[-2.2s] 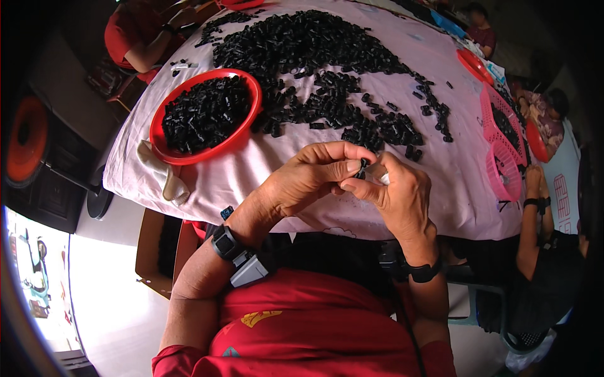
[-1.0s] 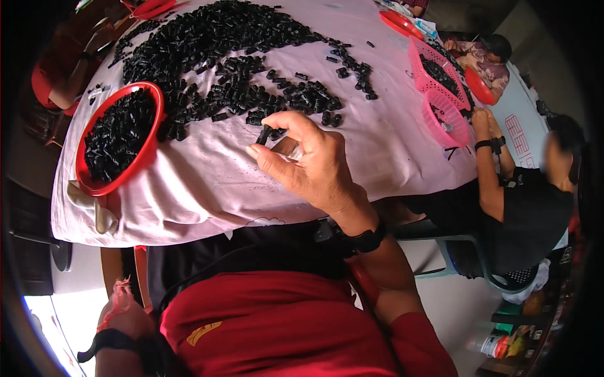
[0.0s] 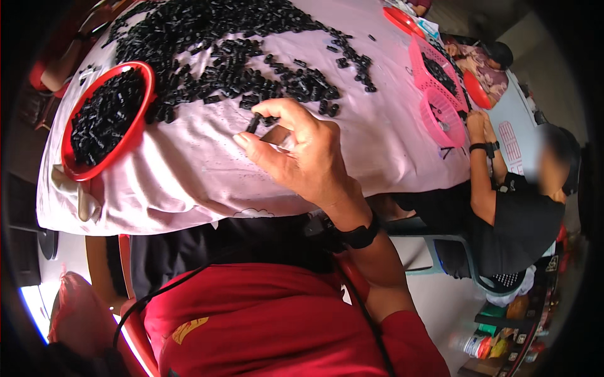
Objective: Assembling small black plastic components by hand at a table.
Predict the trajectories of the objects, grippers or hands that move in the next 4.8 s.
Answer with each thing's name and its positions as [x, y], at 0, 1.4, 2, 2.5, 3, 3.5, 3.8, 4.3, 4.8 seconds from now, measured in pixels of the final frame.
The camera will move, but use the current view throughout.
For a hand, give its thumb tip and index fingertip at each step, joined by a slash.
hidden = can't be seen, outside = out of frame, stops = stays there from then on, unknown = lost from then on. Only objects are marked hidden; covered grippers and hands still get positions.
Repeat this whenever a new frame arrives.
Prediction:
small black plastic component: [254, 123] [249, 126] [255, 124] [266, 115] [254, 126] [255, 114] [252, 113] [260, 121] [263, 130]
small metal blade with white wrapped grip: [279, 138] [274, 137] [280, 137] [299, 134] [292, 142] [287, 155] [283, 169] [293, 137] [288, 133]
left hand: [37, 182]/[44, 157] [28, 191]/[59, 185] unknown
right hand: [248, 140]/[260, 114] [245, 142]/[258, 116] [247, 143]/[260, 118] [260, 133]/[274, 102] [250, 144]/[255, 105] [251, 134]/[256, 97] [255, 134]/[257, 108] [245, 151]/[287, 129] [242, 156]/[292, 133]

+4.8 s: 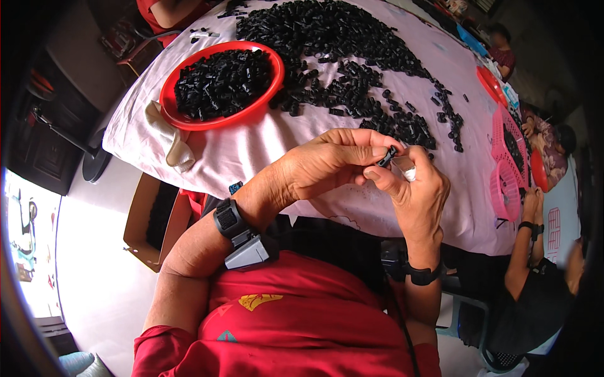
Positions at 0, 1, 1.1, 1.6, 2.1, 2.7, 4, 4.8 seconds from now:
small metal blade with white wrapped grip: [404, 167] [419, 177] [420, 177] [424, 179] [429, 180] [426, 175] [430, 168] [411, 174]
left hand: [382, 149]/[399, 150] [377, 143]/[390, 147] [378, 143]/[389, 149] [379, 149]/[388, 149] [380, 158]/[393, 148] [380, 161]/[390, 152] [328, 104]/[331, 95] [363, 140]/[373, 150]
right hand: [366, 172]/[403, 168] [393, 158]/[390, 144] [393, 158]/[391, 144] [395, 158]/[394, 145] [400, 159]/[397, 147] [396, 154]/[396, 143] [410, 147]/[406, 148] [372, 170]/[391, 160]

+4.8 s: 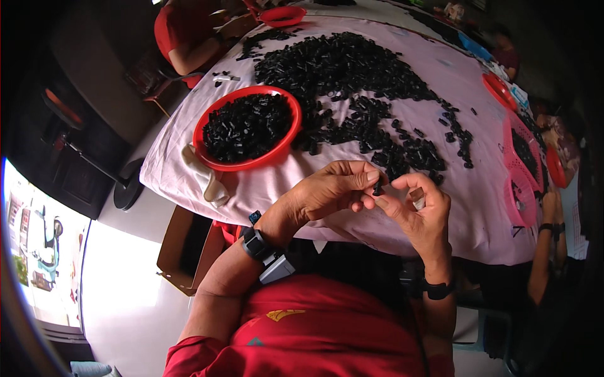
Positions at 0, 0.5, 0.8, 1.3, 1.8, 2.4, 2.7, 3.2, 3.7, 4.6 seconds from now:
small black plastic component: [378, 185] [386, 184] [392, 185] [392, 187] [400, 187] [389, 179] [388, 183] [388, 179] [388, 180] [391, 189]
small metal blade with white wrapped grip: [416, 199] [414, 206] [428, 201] [425, 202] [430, 197] [430, 200] [420, 204] [405, 217] [410, 220] [409, 195]
left hand: [372, 173]/[383, 181] [378, 171]/[387, 174] [377, 173]/[385, 179] [382, 184]/[391, 180] [393, 186]/[400, 186] [380, 172]/[395, 175] [381, 176]/[395, 175] [382, 173]/[396, 172] [381, 172]/[396, 172] [385, 181]/[400, 181]
right hand: [381, 199]/[398, 188] [386, 195]/[396, 185] [403, 189]/[403, 178] [398, 191]/[397, 178] [408, 184]/[403, 176] [402, 186]/[406, 171] [389, 195]/[403, 177] [388, 190]/[393, 174] [383, 194]/[397, 189] [375, 203]/[406, 192]

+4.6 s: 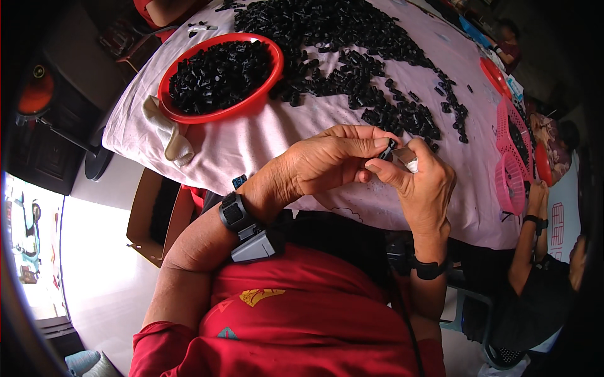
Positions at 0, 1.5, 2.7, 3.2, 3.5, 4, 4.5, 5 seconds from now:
small metal blade with white wrapped grip: [407, 159] [407, 160] [415, 178] [414, 165] [406, 158] stops
right hand: [368, 164]/[402, 156] [368, 164]/[403, 161] [385, 153]/[393, 136] [375, 162]/[404, 157] [369, 166]/[402, 159] [367, 165]/[404, 162] stops

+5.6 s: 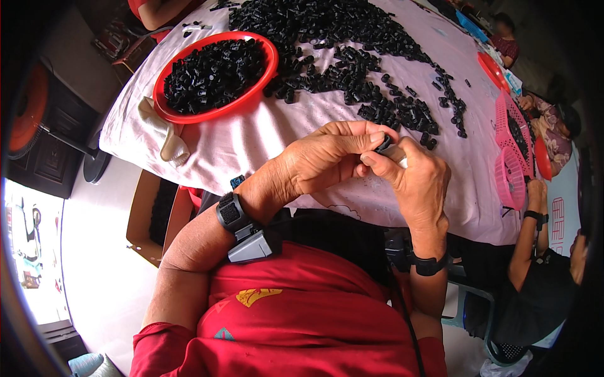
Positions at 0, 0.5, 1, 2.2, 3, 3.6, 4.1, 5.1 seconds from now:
small metal blade with white wrapped grip: [398, 156] [402, 153] [404, 156] [407, 181] [406, 156] [403, 156] [404, 158] [423, 166]
right hand: [361, 160]/[400, 161] [362, 161]/[405, 160] [364, 160]/[403, 158] [386, 145]/[394, 127] [367, 162]/[400, 152] [365, 162]/[398, 155] [368, 160]/[397, 158] [396, 145]/[394, 139]

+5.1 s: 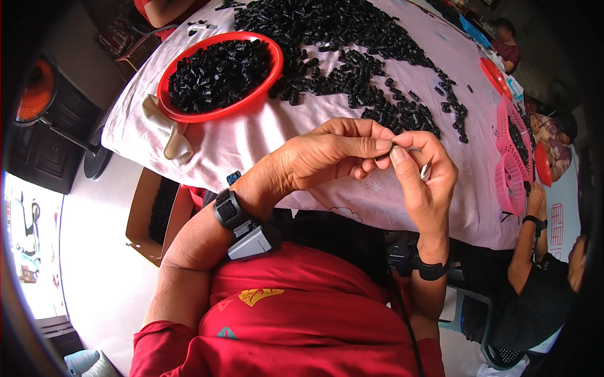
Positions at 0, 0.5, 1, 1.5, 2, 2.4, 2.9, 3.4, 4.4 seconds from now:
small black plastic component: [386, 154] [394, 147] [394, 149] [382, 124] hidden hidden hidden hidden hidden
small black plastic component: hidden hidden hidden hidden hidden hidden [373, 123] [383, 142] [389, 149]
small metal blade with white wrapped grip: [425, 171] [427, 171] [433, 170] [437, 164] [439, 148] [421, 175] [424, 155] [416, 166] [424, 174]
left hand: [383, 141]/[396, 143] [384, 145]/[396, 141] [381, 143]/[397, 138] [368, 127]/[378, 118] [259, 45]/[269, 41] [363, 121]/[372, 111] [366, 114]/[380, 119] [375, 133]/[388, 138] [379, 144]/[393, 148]
right hand: [399, 149]/[397, 143] [400, 150]/[400, 143] [403, 149]/[403, 141] [415, 140]/[408, 135] [422, 135]/[419, 132] [427, 135]/[423, 143] [397, 141]/[405, 150] [381, 156]/[398, 134] [383, 165]/[394, 133]

